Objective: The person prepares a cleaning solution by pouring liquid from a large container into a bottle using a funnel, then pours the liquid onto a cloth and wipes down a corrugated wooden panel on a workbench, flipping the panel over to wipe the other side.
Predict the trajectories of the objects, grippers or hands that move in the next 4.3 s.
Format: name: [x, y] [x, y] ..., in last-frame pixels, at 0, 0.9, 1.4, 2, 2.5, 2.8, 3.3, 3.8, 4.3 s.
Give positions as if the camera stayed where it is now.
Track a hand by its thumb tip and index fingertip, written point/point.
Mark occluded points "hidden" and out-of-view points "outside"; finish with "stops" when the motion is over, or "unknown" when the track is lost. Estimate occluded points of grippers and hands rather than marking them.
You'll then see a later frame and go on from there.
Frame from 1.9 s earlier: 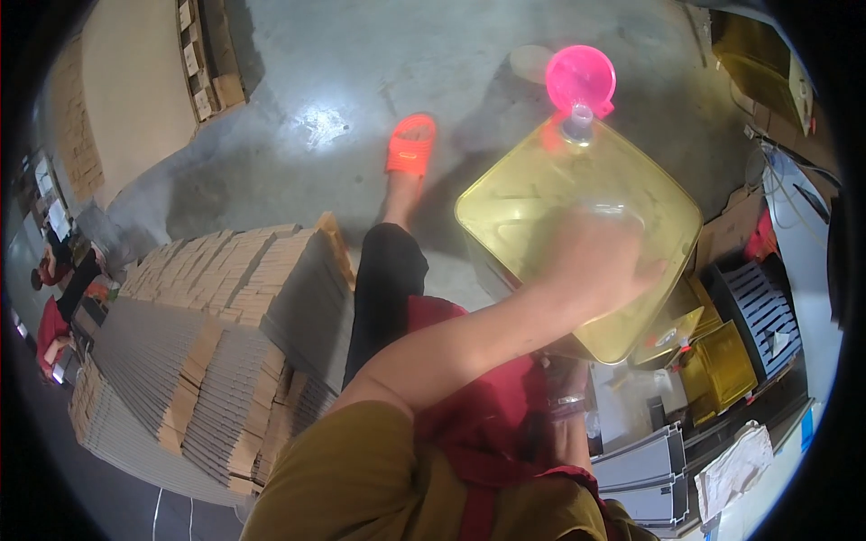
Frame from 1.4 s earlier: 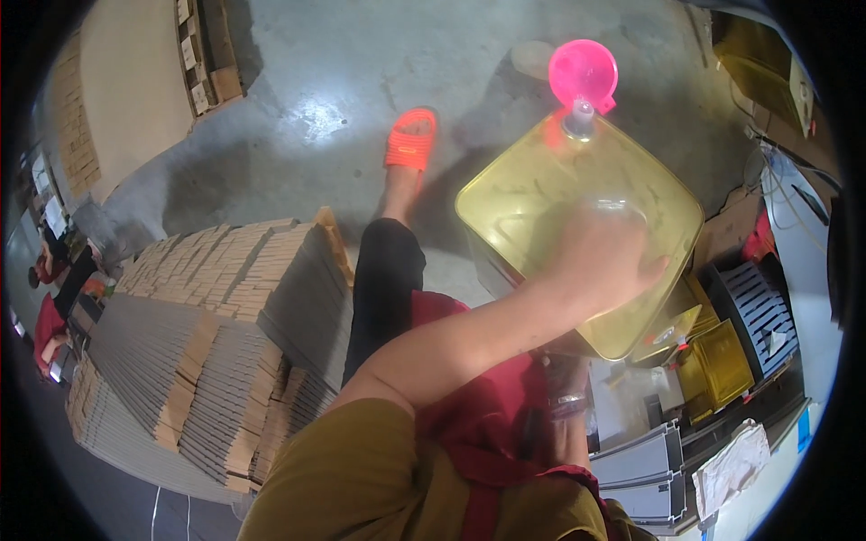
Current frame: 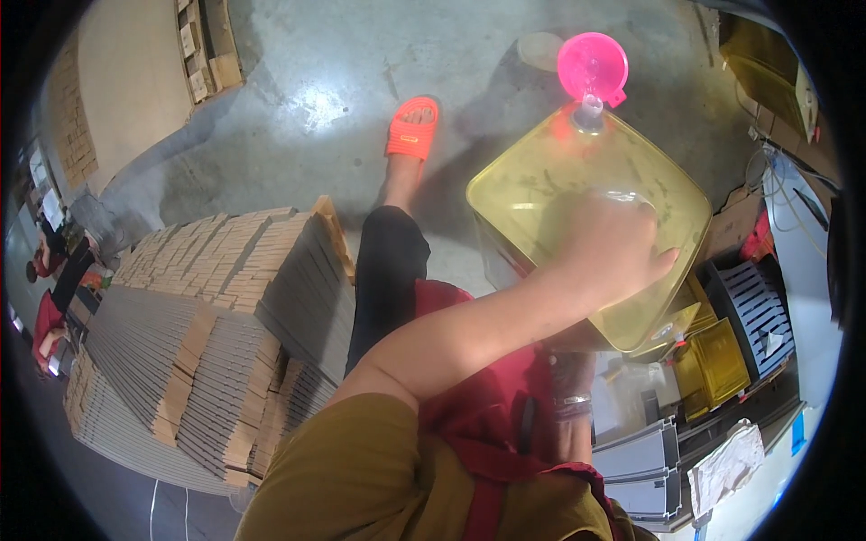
right hand: [588, 338]/[571, 341] [583, 331]/[568, 321] [585, 335]/[569, 329] [587, 343]/[570, 343] [589, 338]/[571, 335] [588, 338]/[570, 334] [587, 338]/[570, 331] [588, 333]/[570, 325] [578, 337]/[568, 333]

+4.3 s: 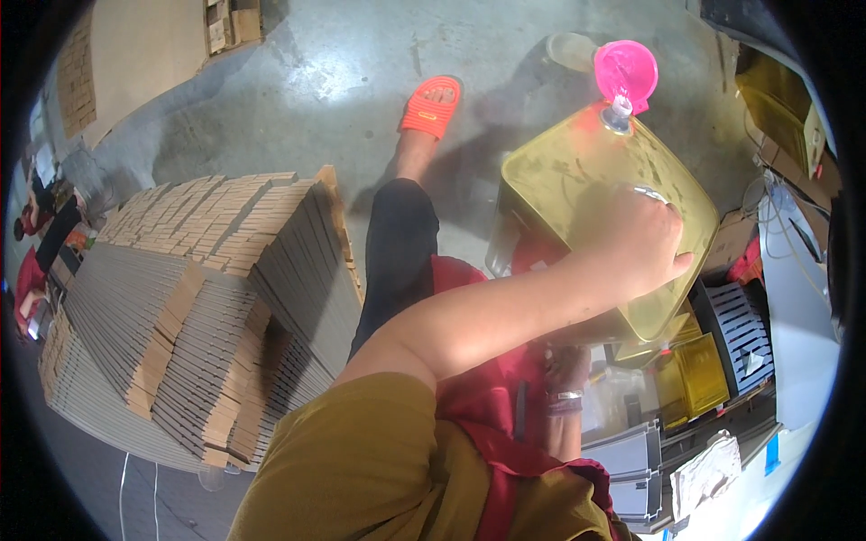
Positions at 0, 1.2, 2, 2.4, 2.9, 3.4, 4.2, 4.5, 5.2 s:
gold square metal can with spout: [606, 229] [588, 211] [467, 188] [464, 197] [477, 190] [490, 204] [468, 204] [463, 195] [599, 216]
left hand: [678, 261]/[649, 239] [646, 281]/[621, 254] [589, 283]/[573, 276] [604, 293]/[588, 284] [618, 260]/[603, 246] [630, 256]/[618, 250] [613, 283]/[604, 285] [598, 298]/[587, 302] [659, 313]/[657, 314]
right hand: [575, 332]/[566, 327] [571, 296]/[555, 288] [514, 272]/[502, 263] [497, 275]/[488, 266] [505, 299]/[491, 290] [512, 325]/[496, 314] [497, 303]/[493, 293] [504, 279]/[500, 270] [497, 236]/[494, 224]

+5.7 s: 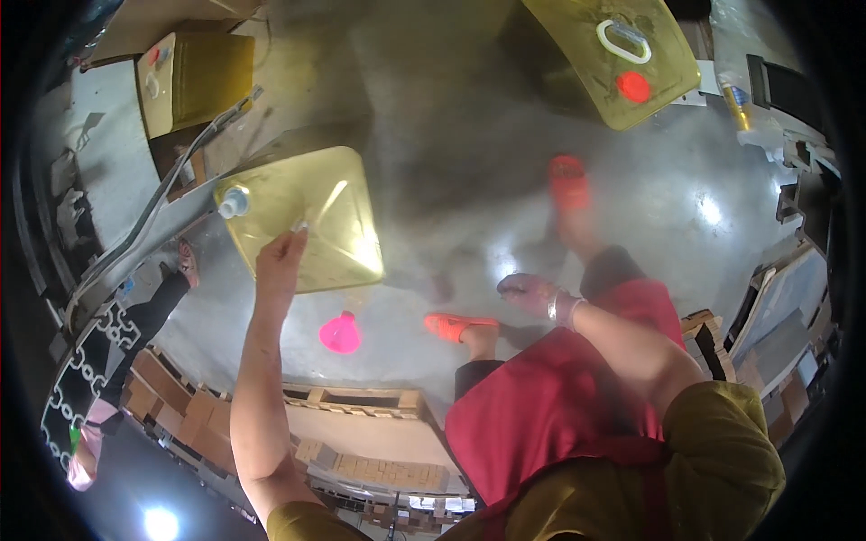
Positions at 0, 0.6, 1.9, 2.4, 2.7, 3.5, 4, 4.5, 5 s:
pink plastic funnel: [341, 334] [341, 334] [341, 334] [341, 334] [341, 334] [343, 335] [312, 350] [216, 237] [263, 218]
clear plastic bottle: [352, 300] [352, 300] [352, 300] [352, 300] [352, 300] [352, 300] [361, 295] [369, 315] [386, 301]
left hand: [303, 232]/[299, 256] [286, 140]/[282, 126] [210, 180]/[224, 173] [243, 176]/[216, 168] [250, 183]/[216, 174] [345, 349]/[338, 343] [317, 366]/[314, 361] [228, 253]/[224, 258] [312, 298]/[308, 298]
right hand: [504, 294]/[502, 292] [468, 310]/[471, 311] [463, 266]/[457, 267] [462, 259]/[455, 262] [465, 253]/[456, 259] [439, 302]/[433, 289] [366, 315]/[352, 308] [378, 339]/[366, 335] [398, 333]/[378, 325]

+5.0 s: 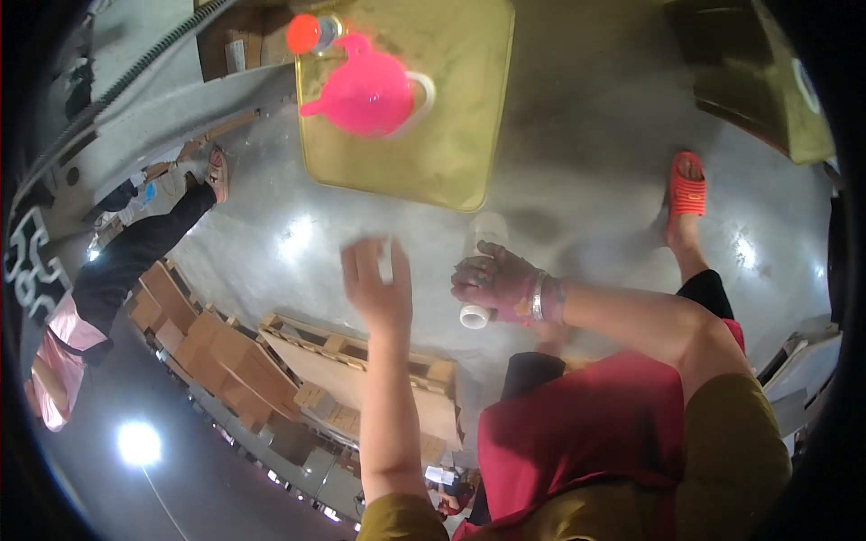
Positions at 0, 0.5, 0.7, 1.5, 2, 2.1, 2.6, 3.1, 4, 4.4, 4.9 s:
clear plastic bottle: [482, 268] outside hidden hidden hidden hidden hidden hidden hidden hidden hidden
left hand: [389, 245]/[385, 245] [458, 447]/[467, 441] [423, 411]/[429, 401] unknown
right hand: [485, 311]/[462, 296] [521, 494]/[506, 503] unknown

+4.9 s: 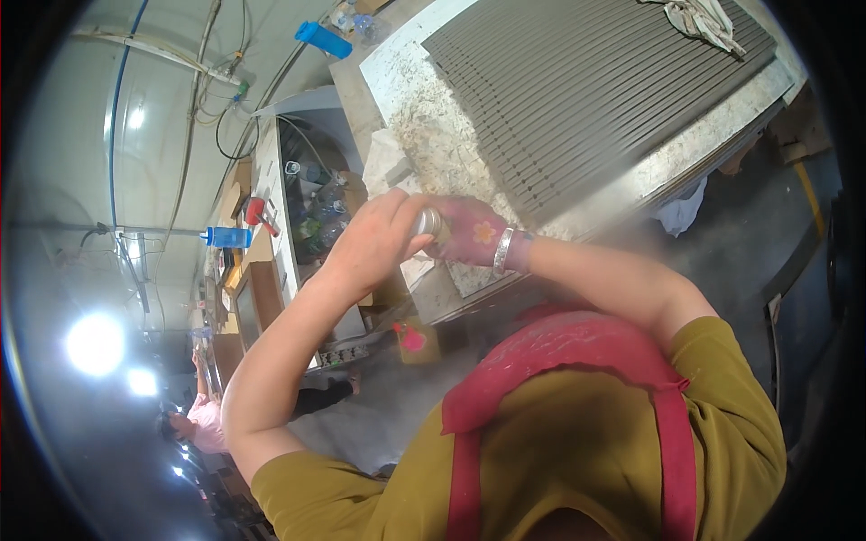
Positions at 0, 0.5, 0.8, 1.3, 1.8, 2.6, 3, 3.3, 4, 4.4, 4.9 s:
clear plastic bottle: [438, 229] [431, 232] [434, 231] [426, 233] [426, 231] [435, 236] [439, 244] [443, 246] [477, 218] [663, 150] [594, 103]
white bottle cap: [424, 223] [421, 227] [423, 226] [410, 222] [410, 222] [416, 239] [418, 242] [423, 241] [457, 194] [600, 48] [509, 29]
left hand: [423, 239]/[425, 204] [416, 245]/[416, 208] [416, 246]/[425, 207] [422, 251]/[429, 210] [419, 249]/[410, 212] [443, 242]/[410, 224] [429, 253]/[414, 228] [439, 244]/[417, 229] [441, 280]/[428, 220] [672, 210]/[622, 159] [642, 132]/[588, 124]
right hand: [422, 248]/[418, 214] [419, 250]/[423, 217] [417, 251]/[419, 216] [418, 249]/[420, 221] [420, 248]/[419, 218] [417, 255]/[416, 228] [415, 272]/[410, 240] [421, 268]/[413, 234] [440, 243]/[440, 208] [666, 88]/[604, 50] [727, 25]/[718, 20]

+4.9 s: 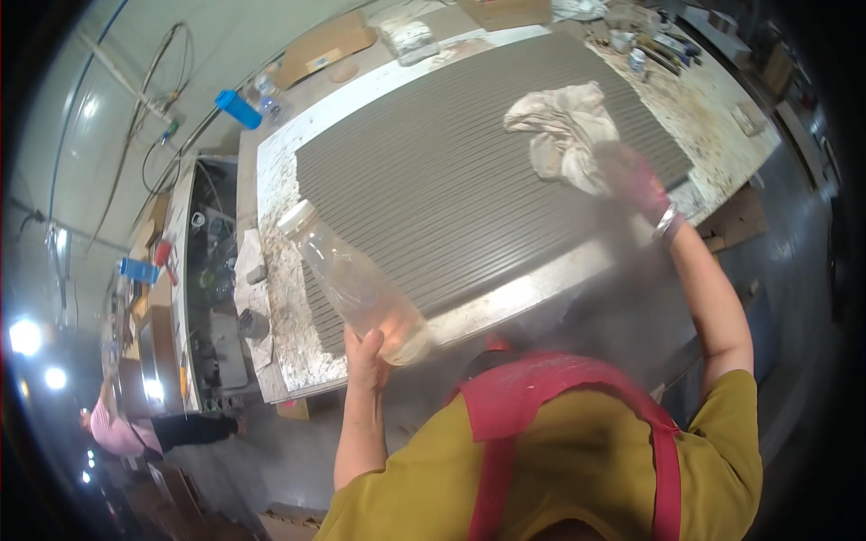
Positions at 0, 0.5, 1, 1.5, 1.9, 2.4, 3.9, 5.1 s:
clear plastic bottle: [360, 288] [349, 285] [490, 186] [573, 124] [595, 95] [631, 97] hidden [647, 64]
white bottle cap: [296, 218] [287, 203] [495, 105] [612, 91] [638, 84] [675, 95] hidden [659, 38]
stained white cloth: [566, 131] [568, 138] [602, 135] [601, 131] [622, 131] [644, 134] [703, 84] [554, 102]
left hand: [375, 332]/[369, 293] [359, 345]/[354, 306] [485, 254]/[442, 230] [546, 181]/[509, 142] [554, 136]/[547, 88] [589, 127]/[589, 82] [446, 88]/[419, 81] [346, 206]/[332, 190]
right hand: [600, 163]/[596, 153] [560, 124]/[562, 106] [600, 132]/[582, 136] [609, 130]/[590, 131] [633, 130]/[618, 128] [653, 131]/[639, 128] [687, 85]/[684, 71] [544, 111]/[538, 99]

